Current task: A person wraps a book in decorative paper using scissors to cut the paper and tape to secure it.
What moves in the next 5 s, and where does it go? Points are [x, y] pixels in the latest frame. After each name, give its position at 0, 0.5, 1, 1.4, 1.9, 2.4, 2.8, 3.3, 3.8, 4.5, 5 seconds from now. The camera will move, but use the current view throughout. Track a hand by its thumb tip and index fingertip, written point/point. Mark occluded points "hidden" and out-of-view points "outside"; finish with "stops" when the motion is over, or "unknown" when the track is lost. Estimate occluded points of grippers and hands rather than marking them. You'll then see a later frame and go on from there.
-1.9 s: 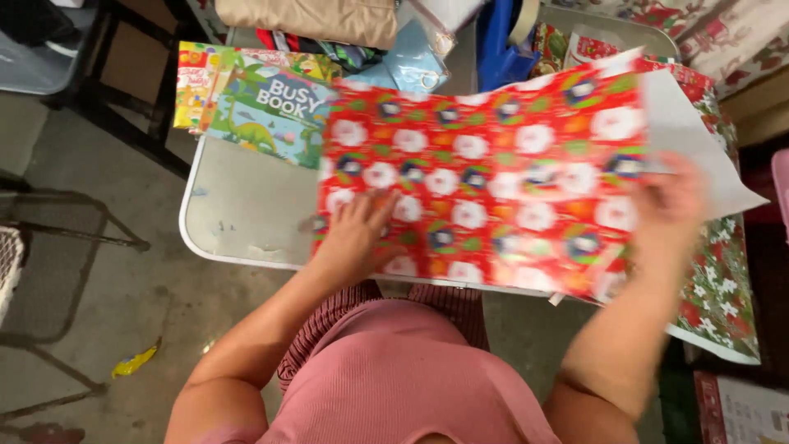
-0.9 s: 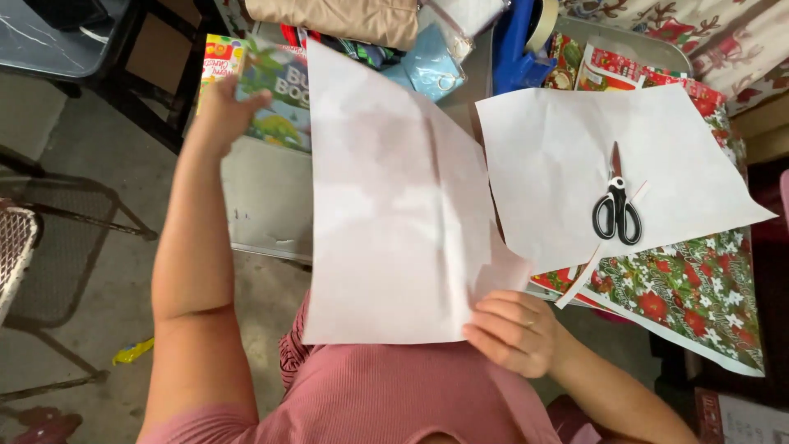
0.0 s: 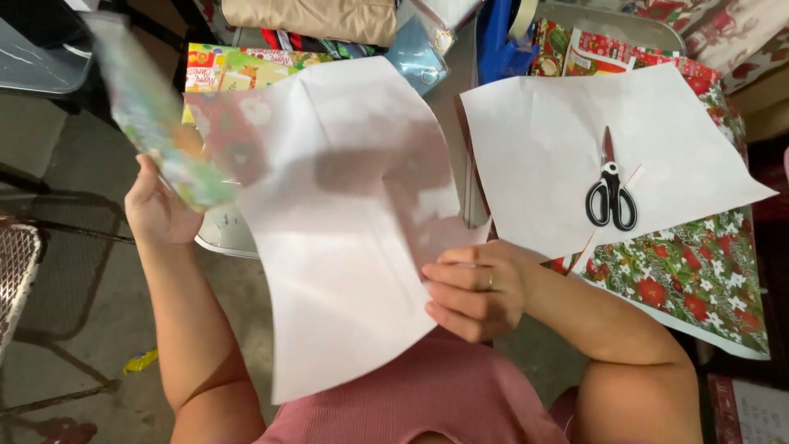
red Santa-print wrapping paper sheet: [351, 222] [388, 150] [374, 175] [369, 167] [370, 165] [375, 171] [371, 167] [420, 157] [421, 161] [431, 164] [431, 167]
blue-green dinosaur Busy Book in plastic sleeve: [158, 117] [288, 163] [392, 156] [439, 189] [425, 195] [382, 224] [377, 222] [412, 215] [412, 215] [423, 220] [428, 215]
left hand: [149, 159]/[169, 132] [229, 172]/[233, 174] [334, 141]/[333, 137] [408, 239]/[412, 237] [411, 299]/[422, 252] [303, 277]/[308, 270] [276, 278]/[307, 272] [323, 253]/[337, 249] [331, 244]/[334, 241] [338, 217]/[343, 185] [413, 266]/[438, 195]
right hand: [439, 291]/[435, 304] [504, 209]/[497, 218] [524, 204]/[514, 207] [516, 215]/[508, 217] [490, 225]/[494, 229] [442, 227]/[448, 202] [437, 102]/[452, 88] [534, 96]/[541, 90] [484, 320]/[481, 281] [506, 291]/[504, 290] [492, 283]/[490, 278]

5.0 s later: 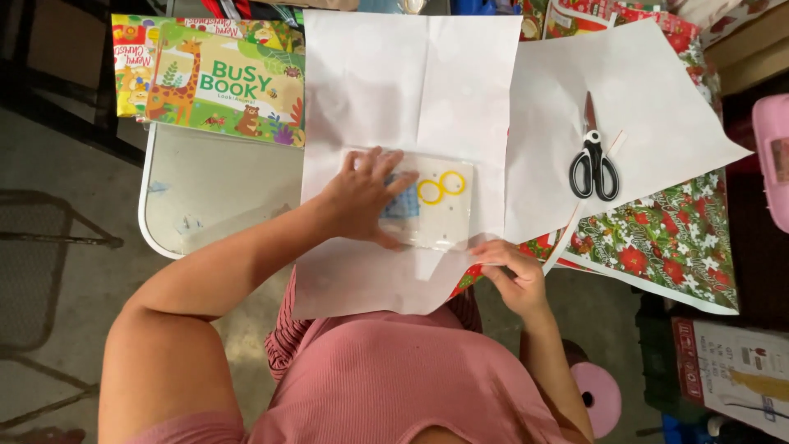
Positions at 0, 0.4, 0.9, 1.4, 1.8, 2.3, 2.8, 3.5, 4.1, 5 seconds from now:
red Santa-print wrapping paper sheet: [407, 148] [405, 147] [404, 141] [405, 136] [407, 134] [409, 132] [412, 134] [417, 132] [414, 130] [412, 122]
blue-green dinosaur Busy Book in plastic sleeve: [407, 200] [405, 192] [399, 165] [414, 155] [416, 154] [421, 150] [418, 153] [423, 150] [429, 148] [433, 148]
left hand: [394, 254]/[415, 177] [387, 214]/[396, 178] [344, 205]/[339, 170] [404, 208]/[395, 159] [406, 175]/[398, 158] [406, 168]/[395, 155] [403, 166]/[394, 152] [404, 157]/[399, 148] [412, 168]/[403, 156] [416, 159]/[407, 153]
right hand: [477, 268]/[475, 263] [503, 226]/[501, 227] [490, 179]/[495, 190] [493, 176]/[497, 190] [494, 178]/[500, 183] [405, 225]/[411, 184] [392, 221]/[413, 172] [393, 217]/[417, 170] stops

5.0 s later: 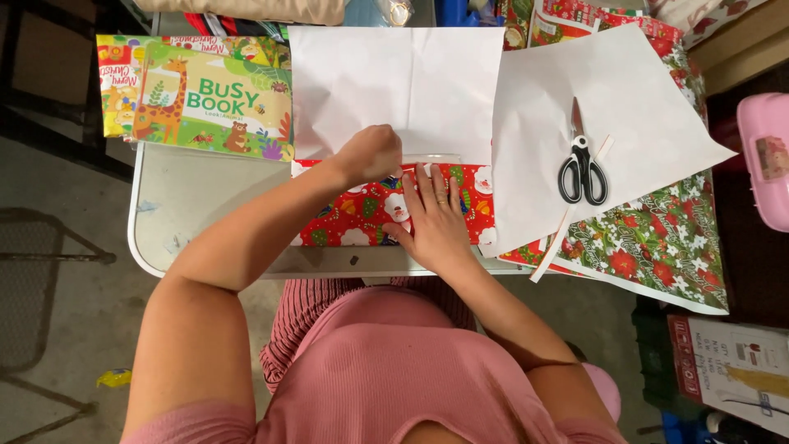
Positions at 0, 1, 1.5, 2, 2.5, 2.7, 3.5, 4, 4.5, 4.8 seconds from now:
blue-green dinosaur Busy Book in plastic sleeve: [419, 158] [396, 160] [390, 158] [399, 158] [434, 163] stops
piece of clear tape: hidden hidden hidden hidden hidden hidden [479, 93] [485, 132] [495, 108] [503, 110]
left hand: [403, 168]/[394, 163] [389, 185]/[400, 174] [403, 180]/[404, 178] [404, 170]/[405, 165] [478, 97]/[483, 50] [475, 86]/[478, 62] [490, 34]/[483, 40] [464, 66]/[469, 68] [474, 68]/[469, 32] [473, 35]/[478, 42]
right hand: [379, 228]/[404, 177] [508, 15]/[507, 24] [514, 21]/[517, 33] [517, 55]/[515, 67] [510, 65]/[508, 80] [503, 73]/[501, 90] [490, 90]/[487, 106] [492, 127]/[496, 137] [520, 105]/[520, 119] [530, 103]/[533, 118]

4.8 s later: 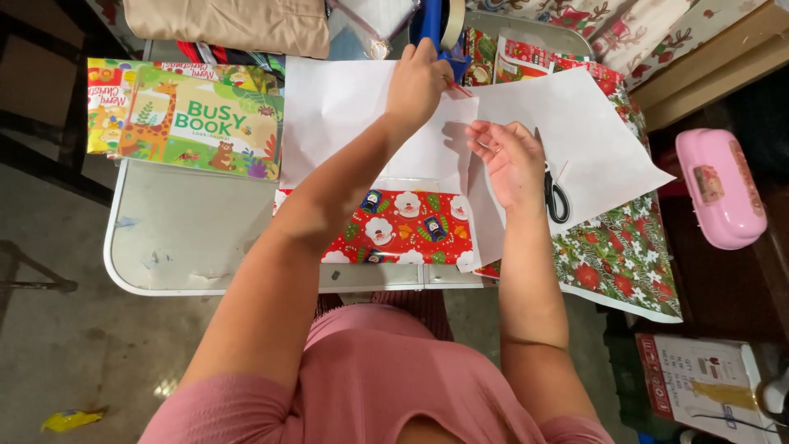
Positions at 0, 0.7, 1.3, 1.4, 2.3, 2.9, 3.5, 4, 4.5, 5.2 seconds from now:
red Santa-print wrapping paper sheet: [377, 166] [376, 162] [377, 184] [379, 192] stops
blue-green dinosaur Busy Book in plastic sleeve: [407, 184] [407, 184] [378, 201] [377, 208] [378, 207] [378, 203] [359, 200] [345, 206] [371, 204] [376, 205]
piece of clear tape: [470, 136] [463, 169] [414, 187] [401, 196] [401, 191] [400, 189] [389, 195] [389, 196] [393, 199] [400, 183]
left hand: [443, 72]/[447, 78] [440, 93]/[438, 55] [361, 237]/[359, 196] [364, 245]/[359, 202] [340, 225]/[330, 217] [339, 223]/[328, 216] [330, 218]/[329, 193] [310, 220]/[312, 202] [371, 247]/[374, 227] [363, 239]/[348, 209]
right hand: [493, 130]/[497, 143] [497, 176]/[493, 186] [408, 225]/[423, 190] [403, 237]/[411, 200] [407, 230]/[415, 200] [401, 231]/[406, 197] [401, 230]/[397, 201] [398, 231]/[393, 203] [400, 231]/[399, 204] [404, 231]/[410, 190]

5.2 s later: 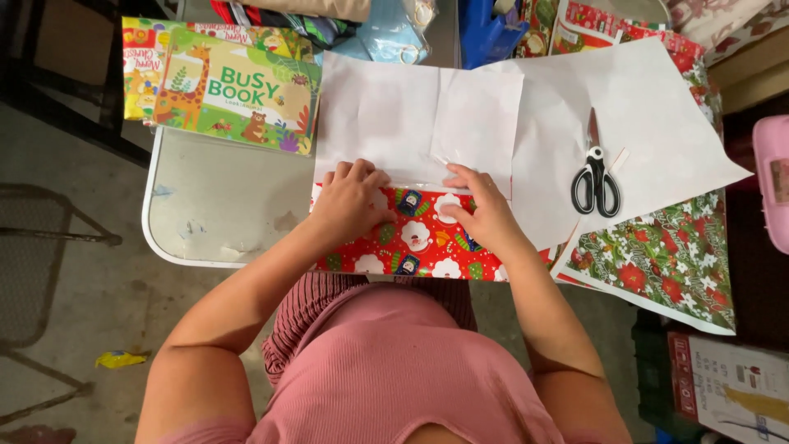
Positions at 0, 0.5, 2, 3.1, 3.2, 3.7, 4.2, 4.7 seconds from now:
blue-green dinosaur Busy Book in plastic sleeve: [414, 184] [417, 184] [430, 187] [417, 186] stops
piece of clear tape: [440, 160] [452, 159] [519, 145] [423, 194] [426, 191] [418, 186] [418, 183] [412, 182]
left hand: [396, 217]/[383, 184] [379, 197]/[377, 182] [384, 206]/[394, 205] [408, 200]/[409, 202] [404, 197]/[406, 204] [394, 179]/[390, 212] [383, 175]/[398, 178] [389, 183]/[390, 172]
right hand: [441, 211]/[450, 168] [451, 204]/[458, 167] [523, 179]/[528, 152] [439, 190]/[436, 193] [449, 184]/[448, 188] [444, 189]/[456, 203] [442, 187]/[454, 202] [437, 188]/[453, 199]

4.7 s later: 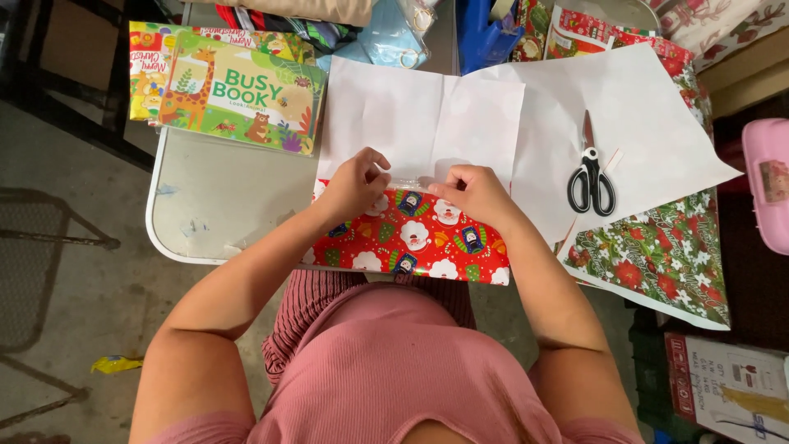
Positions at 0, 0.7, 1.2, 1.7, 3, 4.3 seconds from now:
piece of clear tape: [411, 183] [423, 185] [425, 186] [427, 186] [410, 183] [400, 183]
left hand: [388, 183]/[389, 173] [390, 186]/[397, 170] [391, 199]/[400, 171] [389, 200]/[404, 162] [389, 187]/[391, 169] [373, 180]/[368, 180]
right hand: [435, 188]/[451, 200] [466, 209]/[462, 185] [467, 199]/[464, 189] [461, 201]/[461, 185] [435, 184]/[450, 195] [428, 203]/[416, 191]

